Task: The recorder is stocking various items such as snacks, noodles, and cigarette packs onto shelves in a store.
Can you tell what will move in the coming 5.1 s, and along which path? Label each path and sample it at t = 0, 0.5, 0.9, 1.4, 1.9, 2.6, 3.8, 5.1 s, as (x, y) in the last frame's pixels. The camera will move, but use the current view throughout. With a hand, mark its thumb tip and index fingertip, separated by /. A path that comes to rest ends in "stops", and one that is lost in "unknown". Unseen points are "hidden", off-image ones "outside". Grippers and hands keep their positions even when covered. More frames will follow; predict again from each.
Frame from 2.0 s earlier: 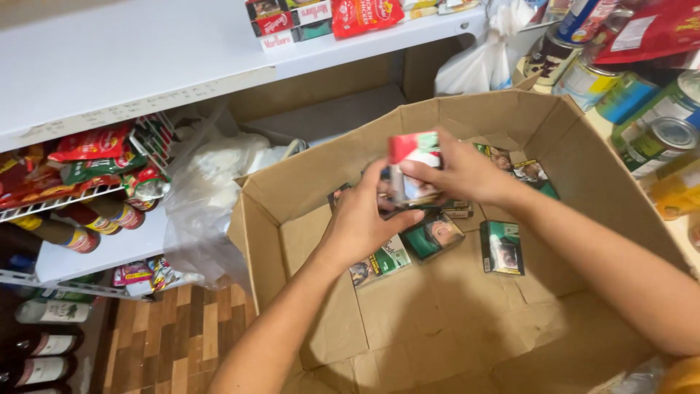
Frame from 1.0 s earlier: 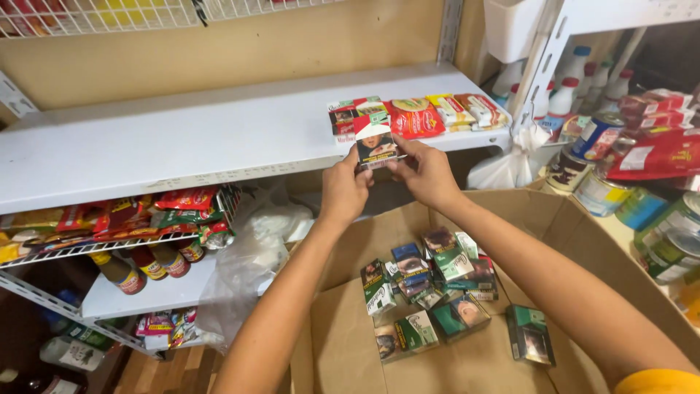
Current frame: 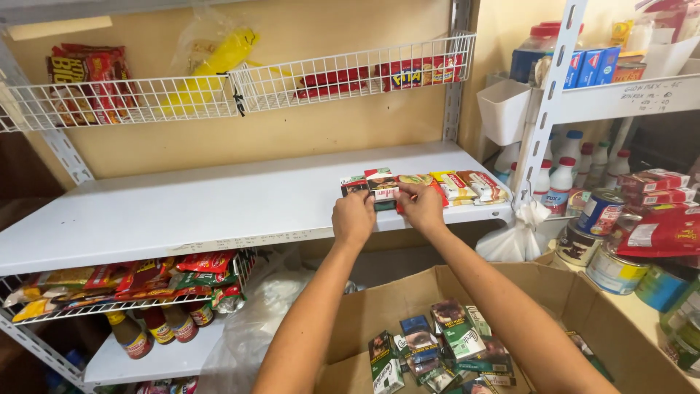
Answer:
green and black cigarette pack: (479, 389) (479, 389) (479, 389) (479, 389) (479, 389) (482, 387) (414, 257) (356, 186)
left hand: (373, 197)/(370, 192) (374, 196)/(370, 194) (372, 197)/(369, 196) (442, 274)/(437, 265) outside/(445, 375) outside/(450, 366) (416, 290)/(405, 267) (348, 202)/(337, 197)
right hand: (397, 194)/(400, 185) (395, 192)/(401, 183) (395, 192)/(399, 187) (457, 260)/(451, 249) outside/(496, 379) outside/(482, 363) (432, 286)/(429, 250) (368, 203)/(375, 190)

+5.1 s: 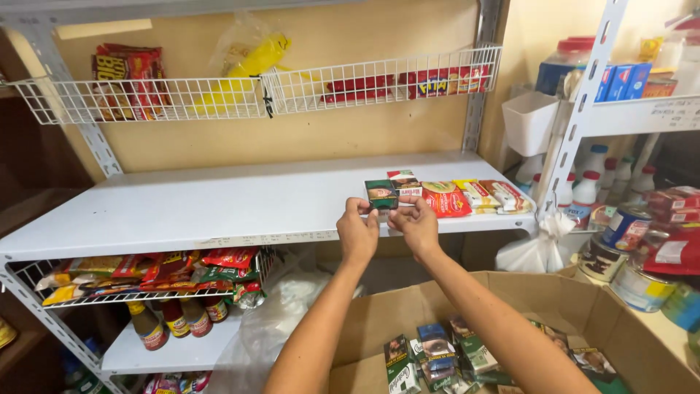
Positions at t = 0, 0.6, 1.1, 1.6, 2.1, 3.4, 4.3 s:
dark Chesterfield cigarette pack with teal end: hidden hidden hidden hidden hidden (522, 369) (513, 357)
left hand: (375, 210)/(364, 205) (373, 215)/(367, 201) (375, 220)/(367, 201) (383, 224)/(378, 201) (490, 342)/(487, 323) (477, 391)/(481, 353) (514, 374)/(498, 335)
right hand: (393, 211)/(400, 199) (394, 220)/(396, 196) (390, 226)/(393, 198) (410, 231)/(411, 205) (521, 354)/(504, 333) outside/(534, 349) outside/(539, 342)

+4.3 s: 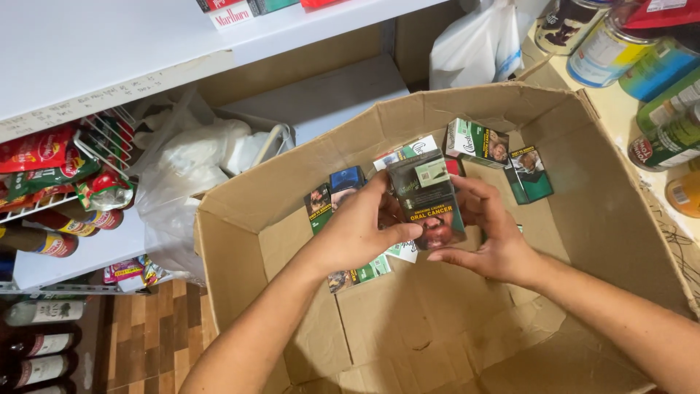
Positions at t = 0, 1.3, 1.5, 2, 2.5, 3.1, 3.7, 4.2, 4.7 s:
dark Chesterfield cigarette pack with teal end: (427, 200) (298, 28) (299, 28) (291, 16) (286, 7) (277, 8) (278, 1) (278, 1) (282, 7)
left hand: (419, 233)/(405, 183) (298, 67)/(282, 44) (294, 63)/(280, 39) (289, 53)/(265, 40) (302, 99)/(284, 40) (306, 103)/(278, 36) (301, 91)/(276, 35) (301, 89)/(279, 38) (301, 83)/(279, 36)
right hand: (436, 257)/(455, 182) (314, 65)/(317, 15) (311, 60)/(312, 14) (304, 50)/(322, 17) (320, 75)/(317, 11) (319, 86)/(297, 29) (311, 77)/(296, 25) (313, 74)/(299, 24) (311, 68)/(296, 17)

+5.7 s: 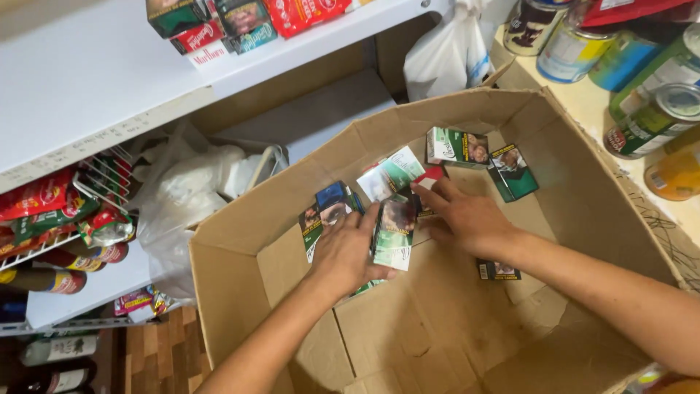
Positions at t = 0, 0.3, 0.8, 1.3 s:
green and white Chesterfield cigarette pack: (394, 232) (400, 231) (414, 214) (387, 209)
left hand: (391, 276)/(375, 196) (396, 270)/(378, 201) (393, 233)/(383, 186) (376, 198)/(374, 178)
right hand: (431, 233)/(415, 191) (425, 234)/(398, 187) (426, 246)/(427, 195) (410, 253)/(420, 214)

